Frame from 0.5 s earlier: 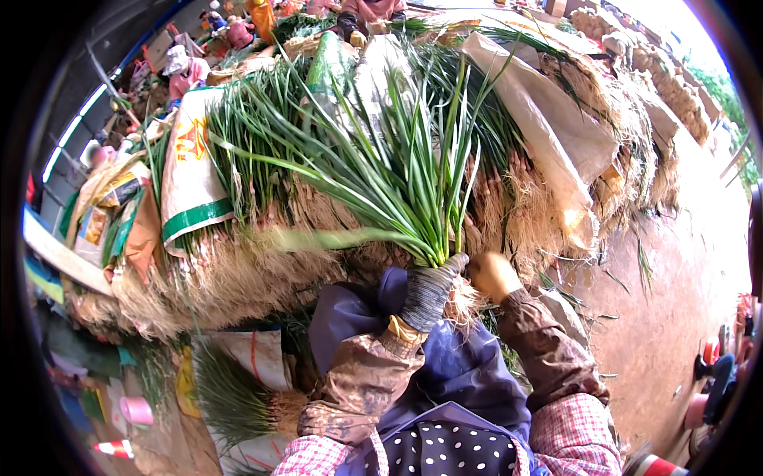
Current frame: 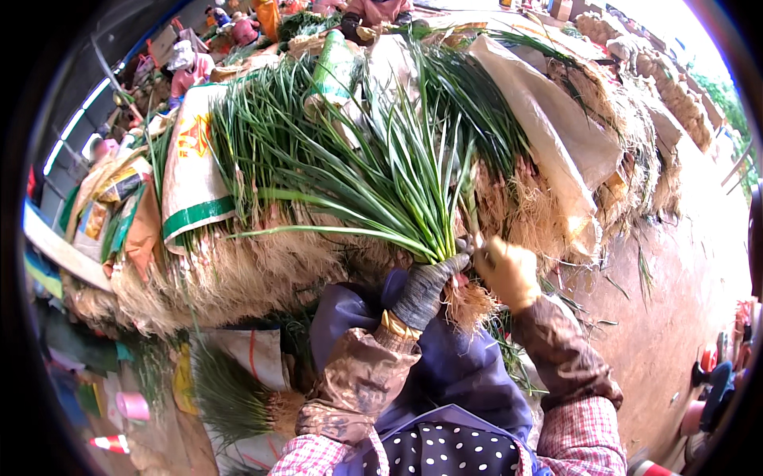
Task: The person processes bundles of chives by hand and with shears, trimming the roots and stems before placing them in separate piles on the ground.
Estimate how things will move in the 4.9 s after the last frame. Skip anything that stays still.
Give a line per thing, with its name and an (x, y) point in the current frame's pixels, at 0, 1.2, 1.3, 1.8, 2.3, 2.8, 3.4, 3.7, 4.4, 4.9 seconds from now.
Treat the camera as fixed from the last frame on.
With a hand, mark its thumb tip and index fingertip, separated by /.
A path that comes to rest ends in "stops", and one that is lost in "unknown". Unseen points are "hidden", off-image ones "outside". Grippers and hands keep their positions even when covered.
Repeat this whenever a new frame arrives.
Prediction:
bunch of green chives with roots: (417, 208) (418, 179) (425, 176) (407, 210) (406, 210) (412, 214) (407, 211) (402, 211) (412, 209) (414, 213)
left hand: (464, 262)/(462, 249) (416, 249)/(424, 233) (420, 246)/(427, 230) (455, 256)/(460, 240) (454, 257)/(454, 243) (457, 254)/(463, 259) (456, 262)/(460, 242) (453, 259)/(454, 247) (457, 260)/(464, 267) (464, 262)/(466, 242)
right hand: (479, 250)/(490, 256) (490, 235)/(489, 224) (494, 234)/(494, 222) (494, 232)/(497, 211) (480, 209)/(486, 210) (454, 216)/(453, 214) (472, 194)/(480, 198) (472, 188)/(477, 190) (458, 229)/(460, 231) (499, 183)/(507, 186)

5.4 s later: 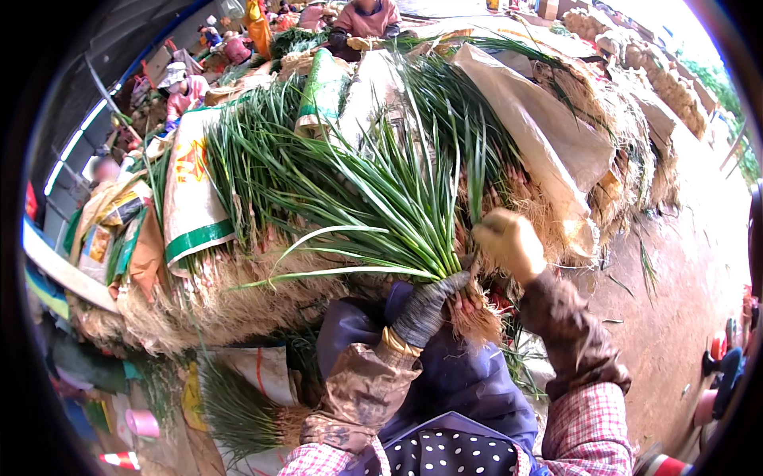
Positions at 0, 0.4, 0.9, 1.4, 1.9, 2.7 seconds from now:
bunch of green chives with roots: (416, 231) (415, 236) (417, 232) (427, 227) (436, 236) (431, 235)
right hand: (481, 228)/(485, 228) (489, 268)/(482, 262) (492, 201)/(496, 204) (508, 182)/(516, 185) (491, 290)/(485, 296) (491, 282)/(494, 265)

